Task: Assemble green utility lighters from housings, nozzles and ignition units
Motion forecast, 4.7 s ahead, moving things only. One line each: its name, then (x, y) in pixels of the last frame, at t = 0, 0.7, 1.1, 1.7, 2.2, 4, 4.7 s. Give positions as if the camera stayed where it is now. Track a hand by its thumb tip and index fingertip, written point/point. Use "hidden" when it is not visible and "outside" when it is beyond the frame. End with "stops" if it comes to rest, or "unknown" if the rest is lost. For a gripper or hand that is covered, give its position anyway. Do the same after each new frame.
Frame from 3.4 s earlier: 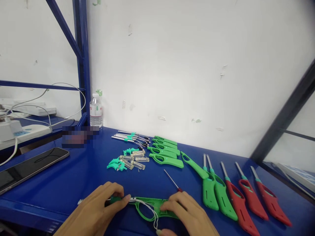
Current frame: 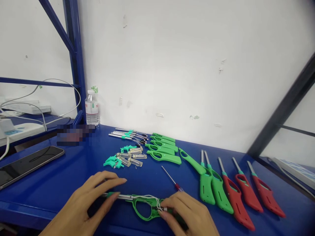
metal nozzle with wired igniter: (114, 195) (94, 193) (105, 191) (107, 190) (107, 189) (121, 191) (106, 189)
teal plastic trigger: (109, 162) (109, 162) (109, 162) (109, 162) (109, 162) hidden (151, 204)
left hand: (118, 192)/(123, 179) (138, 194)/(142, 205) (145, 192)/(148, 205) stops

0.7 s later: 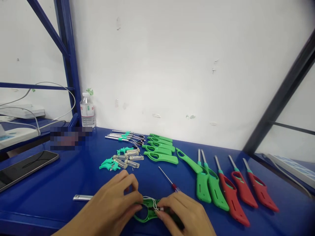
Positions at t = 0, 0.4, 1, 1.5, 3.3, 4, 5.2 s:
metal nozzle with wired igniter: (89, 198) (100, 195) (103, 193) (102, 193) (117, 194) (101, 193) (98, 198)
teal plastic trigger: (105, 165) (105, 165) (105, 165) (105, 165) hidden (147, 206) (149, 208)
left hand: (135, 197)/(138, 207) (141, 194)/(145, 207) stops
right hand: (159, 209)/(157, 210) (159, 209)/(157, 210) (159, 209)/(157, 209) (159, 208)/(158, 209) (158, 208)/(157, 210) (158, 211)/(158, 212) (159, 211)/(163, 214)

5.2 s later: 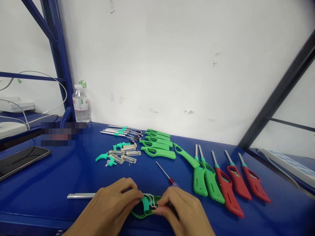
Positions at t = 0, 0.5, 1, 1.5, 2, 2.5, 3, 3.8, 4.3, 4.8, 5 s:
metal nozzle with wired igniter: (91, 195) (93, 192) (92, 193) (93, 193) (97, 192) (100, 190) (102, 188) stops
left hand: (135, 194)/(144, 202) (135, 195)/(143, 205) (136, 197)/(141, 209) (136, 196)/(142, 208) (129, 195)/(144, 202) (125, 193)/(145, 197) (127, 192)/(145, 197) (128, 192)/(145, 196) (132, 191)/(147, 196) (128, 192)/(146, 198) (127, 192)/(146, 196)
right hand: (156, 207)/(159, 209) (156, 208)/(158, 211) (151, 211)/(157, 215) (154, 210)/(158, 212) stops

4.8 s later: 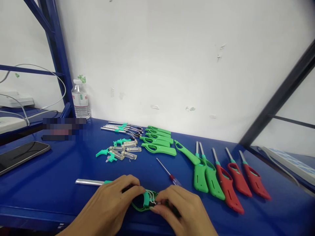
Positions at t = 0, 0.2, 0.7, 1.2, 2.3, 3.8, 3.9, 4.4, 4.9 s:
left hand: (128, 188)/(147, 193) (127, 188)/(147, 192) (126, 188)/(145, 193) (128, 191)/(145, 197) (139, 198)/(145, 203) (137, 200)/(145, 202) (136, 201)/(145, 201) stops
right hand: (155, 205)/(157, 205) (154, 207)/(156, 206) (153, 205)/(155, 204) (153, 205)/(155, 208) (158, 200)/(159, 208) (160, 198)/(156, 206) (161, 195)/(156, 199) (160, 191)/(155, 198) (157, 191)/(154, 193)

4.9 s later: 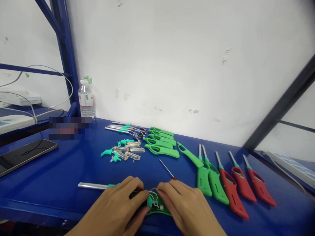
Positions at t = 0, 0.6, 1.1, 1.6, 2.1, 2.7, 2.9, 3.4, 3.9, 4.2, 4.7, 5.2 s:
metal nozzle with wired igniter: (109, 187) (109, 187) (113, 194) stops
clear fuel tank: (122, 155) (122, 155) (122, 155) (122, 155) (122, 155) (122, 155) (122, 155) (122, 155) (118, 152) (138, 157) (147, 183) (145, 185)
small metal valve part: hidden hidden hidden hidden hidden (110, 162) (108, 160) (109, 159) (109, 154) (118, 156) (129, 176) (136, 187)
left hand: (141, 203)/(149, 203) (140, 202)/(148, 202) (122, 167)/(128, 164) (115, 159)/(119, 154) (118, 161)/(117, 158) (109, 158)/(108, 162) (109, 156)/(107, 162) (109, 157)/(106, 163) (108, 155)/(106, 160) (117, 156)/(120, 159) (130, 172)/(132, 169) (136, 179)/(126, 193)
right hand: (161, 192)/(157, 194) (162, 190)/(156, 183) (157, 200)/(158, 194) (161, 196)/(160, 197) (162, 197)/(159, 198) (161, 197)/(159, 197) (162, 190)/(159, 195) (132, 157)/(133, 156) (118, 156)/(120, 148) (143, 160)/(141, 157) (154, 177)/(146, 184) (156, 180)/(147, 189)

